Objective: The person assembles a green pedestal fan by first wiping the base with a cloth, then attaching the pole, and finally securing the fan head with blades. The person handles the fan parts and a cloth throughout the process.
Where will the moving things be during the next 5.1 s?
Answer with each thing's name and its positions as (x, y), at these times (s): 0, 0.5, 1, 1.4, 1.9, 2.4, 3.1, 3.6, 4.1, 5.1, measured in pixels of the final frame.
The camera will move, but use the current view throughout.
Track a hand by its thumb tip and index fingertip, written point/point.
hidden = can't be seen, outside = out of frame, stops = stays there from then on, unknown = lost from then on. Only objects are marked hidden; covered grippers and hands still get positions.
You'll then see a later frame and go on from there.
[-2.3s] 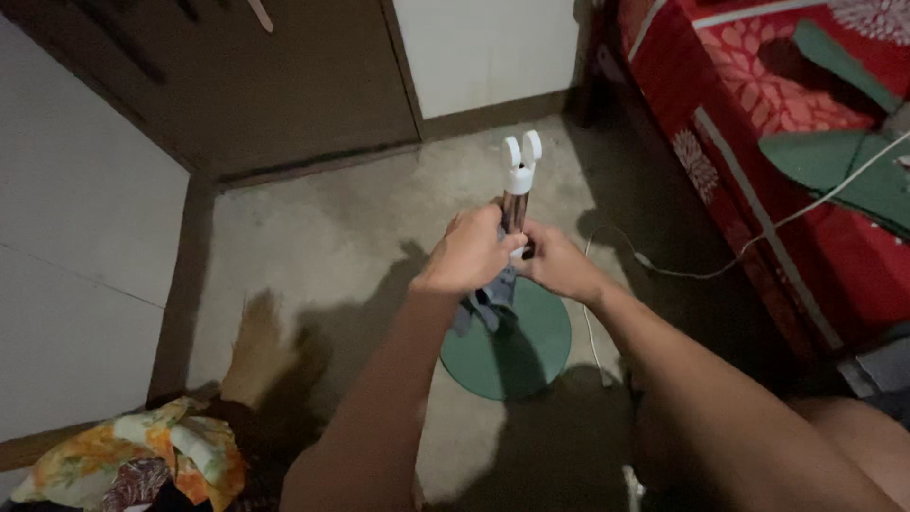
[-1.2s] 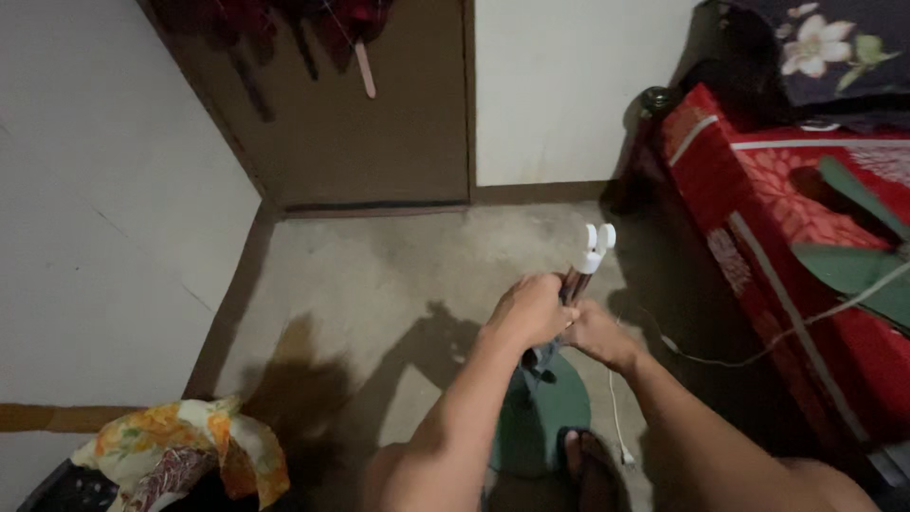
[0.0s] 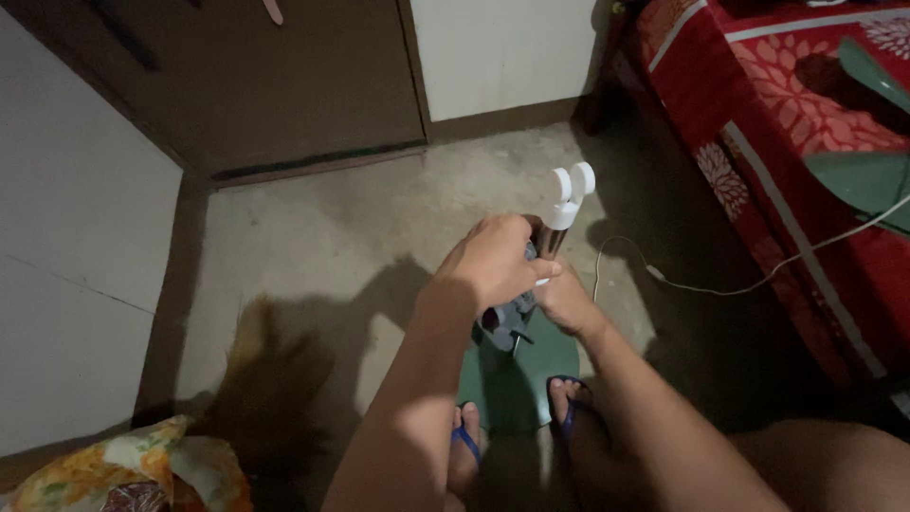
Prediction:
left hand: (554, 269)/(544, 240) (553, 274)/(536, 251) (551, 276)/(538, 259) (551, 274)/(542, 251) (550, 273)/(538, 255) (549, 277)/(539, 254) (547, 282)/(533, 272) (551, 273)/(536, 257) (551, 270)/(525, 256) (553, 269)/(537, 252)
right hand: (520, 277)/(516, 272) (521, 295)/(517, 288) (512, 277)/(518, 280) (518, 277)/(520, 284) (526, 295)/(522, 288) (513, 287)/(514, 286) (517, 287)/(515, 275) (524, 267)/(518, 267) (516, 284)/(515, 290) (522, 271)/(521, 283)

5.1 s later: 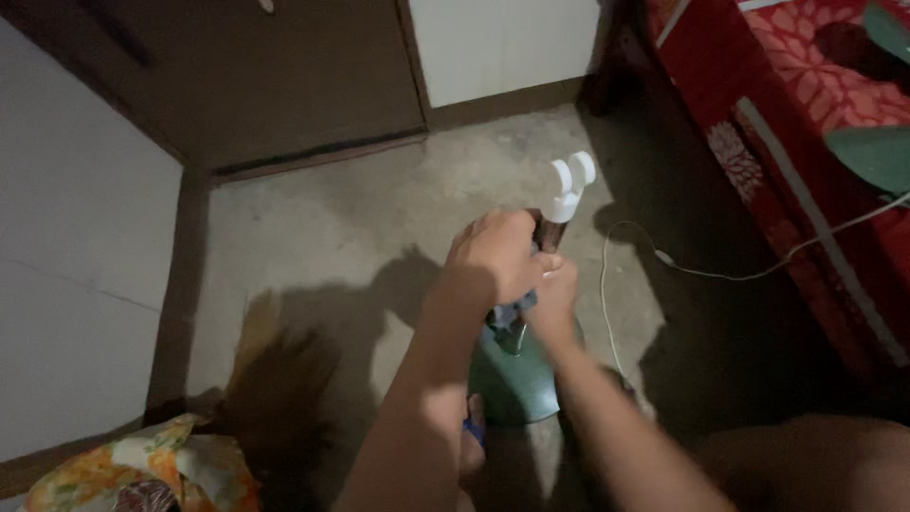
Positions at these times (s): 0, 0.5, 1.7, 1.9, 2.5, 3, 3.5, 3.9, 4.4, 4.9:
gray cloth: (510, 313) (506, 319) (511, 307) (532, 291) (535, 284) (526, 288) (529, 287) (544, 275) (548, 268) (531, 293)
left hand: (555, 260)/(539, 242) (552, 263)/(532, 240) (578, 261)/(542, 244) (597, 239)/(546, 231) (619, 230)/(569, 219) (598, 217)/(563, 231) (595, 208)/(560, 221) (599, 195)/(566, 206) (598, 196)/(567, 205) (597, 210)/(566, 218)
right hand: (526, 260)/(525, 273) (526, 284)/(521, 277) (519, 271)/(520, 243) (506, 271)/(515, 239) (513, 269)/(518, 262) (508, 286)/(510, 247) (512, 291)/(505, 247) (515, 268)/(513, 262) (511, 259)/(519, 261) (518, 288)/(516, 242)

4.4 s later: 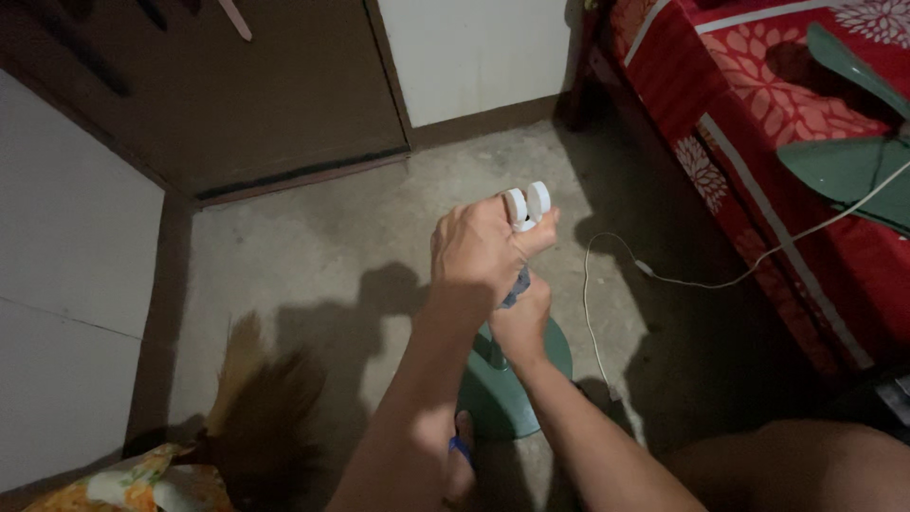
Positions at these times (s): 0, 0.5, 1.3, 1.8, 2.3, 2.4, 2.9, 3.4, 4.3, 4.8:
gray cloth: (516, 286) (501, 311) (513, 302) (513, 297) (497, 350) (519, 375) (500, 325) (536, 348) (472, 312) (479, 334)
fan stand pole with green base: (513, 289) (517, 288) (517, 291) (519, 288) (517, 267) (517, 267) (495, 284) (487, 286) (459, 284) (467, 305)
left hand: (559, 215)/(532, 224) (559, 228)/(532, 237) (562, 221)/(535, 222) (574, 243)/(532, 237) (483, 237)/(499, 268) (538, 258)/(533, 286) (499, 277)/(499, 269) (532, 360)/(504, 316) (477, 302)/(445, 294) (488, 330)/(480, 322)
right hand: (486, 276)/(494, 279) (494, 305)/(490, 259) (488, 288)/(491, 291) (490, 290)/(491, 275) (543, 335)/(540, 297) (547, 347)/(555, 305) (514, 294)/(509, 276) (536, 286)/(512, 288) (502, 313)/(479, 307) (495, 293)/(464, 236)

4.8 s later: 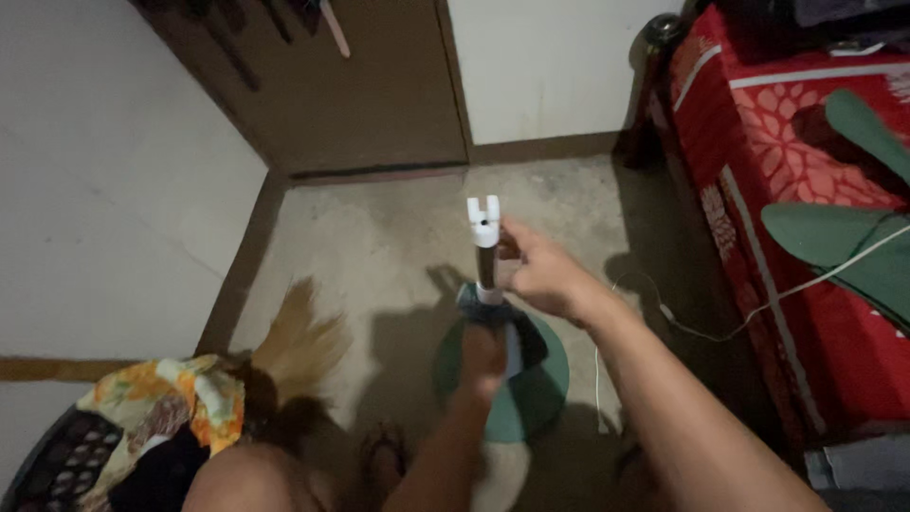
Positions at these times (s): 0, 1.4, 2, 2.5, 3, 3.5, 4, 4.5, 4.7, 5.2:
gray cloth: (495, 319) (611, 352) outside outside outside stops
fan stand pole with green base: (489, 292) (541, 379) stops
fan head with green blades: (874, 228) (874, 228) (874, 228) (874, 228) outside hidden outside (610, 334) (487, 278) (496, 268)
green fan blade: outside outside outside outside outside outside outside outside outside (905, 252)
left hand: (508, 320)/(503, 313) (570, 289)/(546, 268) (749, 331)/(732, 322) (630, 344)/(618, 340) (644, 348)/(630, 347) (649, 314)/(651, 315) (657, 355)/(637, 357) (552, 340)/(576, 322) (492, 310)/(512, 296) (473, 302)/(489, 293)
right hand: (505, 278)/(489, 227) (591, 326)/(589, 274) outside outside outside outside outside/(888, 484) outside outside outside

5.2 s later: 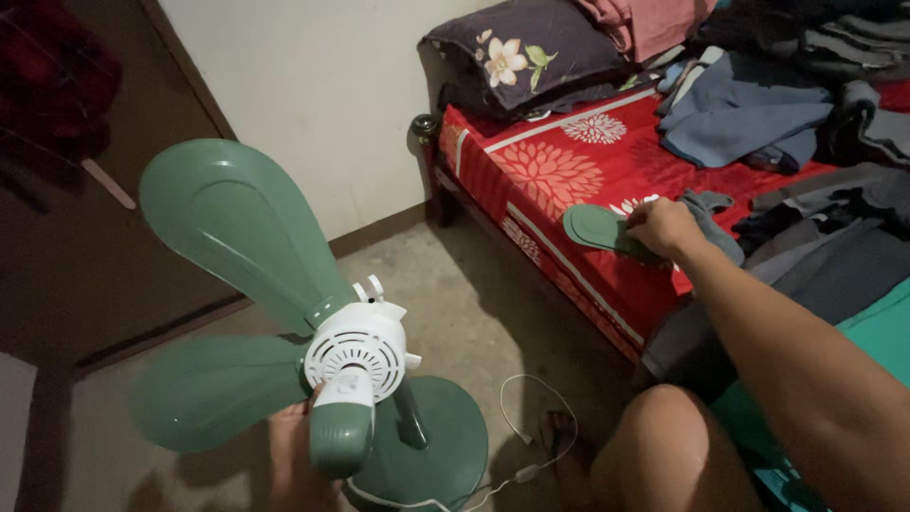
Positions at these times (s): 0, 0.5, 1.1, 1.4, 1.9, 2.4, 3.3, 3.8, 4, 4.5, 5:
fan head with green blades: (355, 356) (355, 355) (372, 359) (384, 353) (386, 356) (410, 345) (365, 338) stops
green fan blade: (609, 229) (614, 225) (602, 223) (606, 232) (604, 238) (593, 233) (442, 205) (417, 228) (416, 239) (420, 232) (430, 218)
green fan blade: (583, 239) (583, 239) (583, 239) (595, 253) (474, 403) stops
left hand: (345, 393)/(358, 379) (337, 393)/(349, 382) (338, 387)/(350, 379) (358, 388)/(377, 393) (377, 416)/(359, 376) (375, 382)/(376, 364) (355, 384)/(376, 382) (360, 375)/(377, 369) (365, 374)/(380, 373) (357, 372)/(378, 369) (350, 372)/(366, 363)
right hand: (630, 234)/(632, 221) (629, 206)/(633, 200) (622, 248)/(636, 221) (635, 234)/(646, 217) (646, 225)/(644, 215) (611, 248)/(629, 230) (433, 240)/(429, 231) (416, 249)/(414, 244) (419, 248)/(414, 249) (417, 251)/(413, 246) (411, 260)/(411, 244)

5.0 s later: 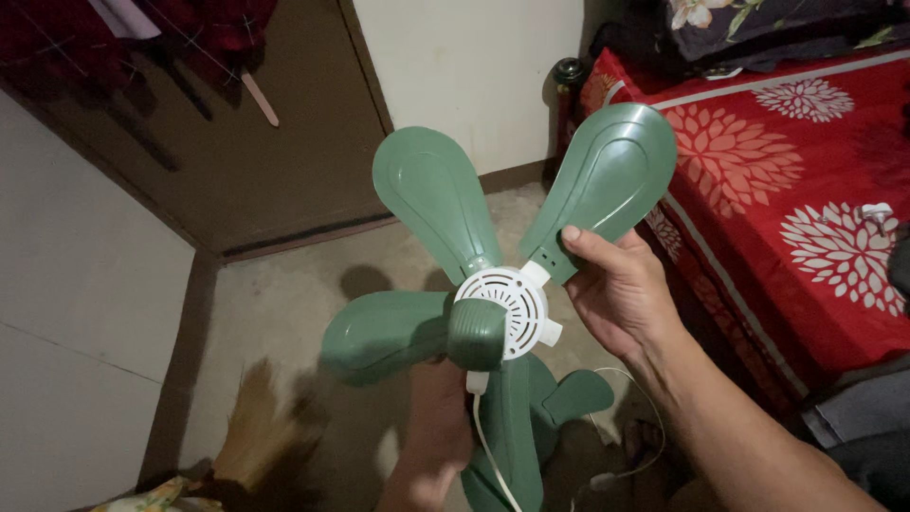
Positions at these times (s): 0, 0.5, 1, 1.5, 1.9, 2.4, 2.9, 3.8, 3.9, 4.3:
fan head with green blades: (499, 313) (498, 312) (500, 310) (501, 307) (505, 309) (503, 309) (498, 308) (490, 303) stops
left hand: (472, 340)/(489, 333) (466, 337)/(485, 332) (464, 326)/(484, 326) (469, 320)/(484, 317) (476, 324)/(489, 322) (474, 326)/(488, 318) (466, 329)/(486, 328) (464, 330)/(483, 325) (464, 331)/(484, 334) (457, 336)/(478, 350)
right hand: (571, 232)/(572, 212) (573, 231)/(576, 215) (575, 227)/(575, 219) (583, 222)/(583, 223) (581, 226)/(579, 222) (581, 224)/(576, 220) (572, 233)/(568, 221) (556, 248)/(557, 241) (553, 248)/(555, 238) (544, 249)/(549, 245)

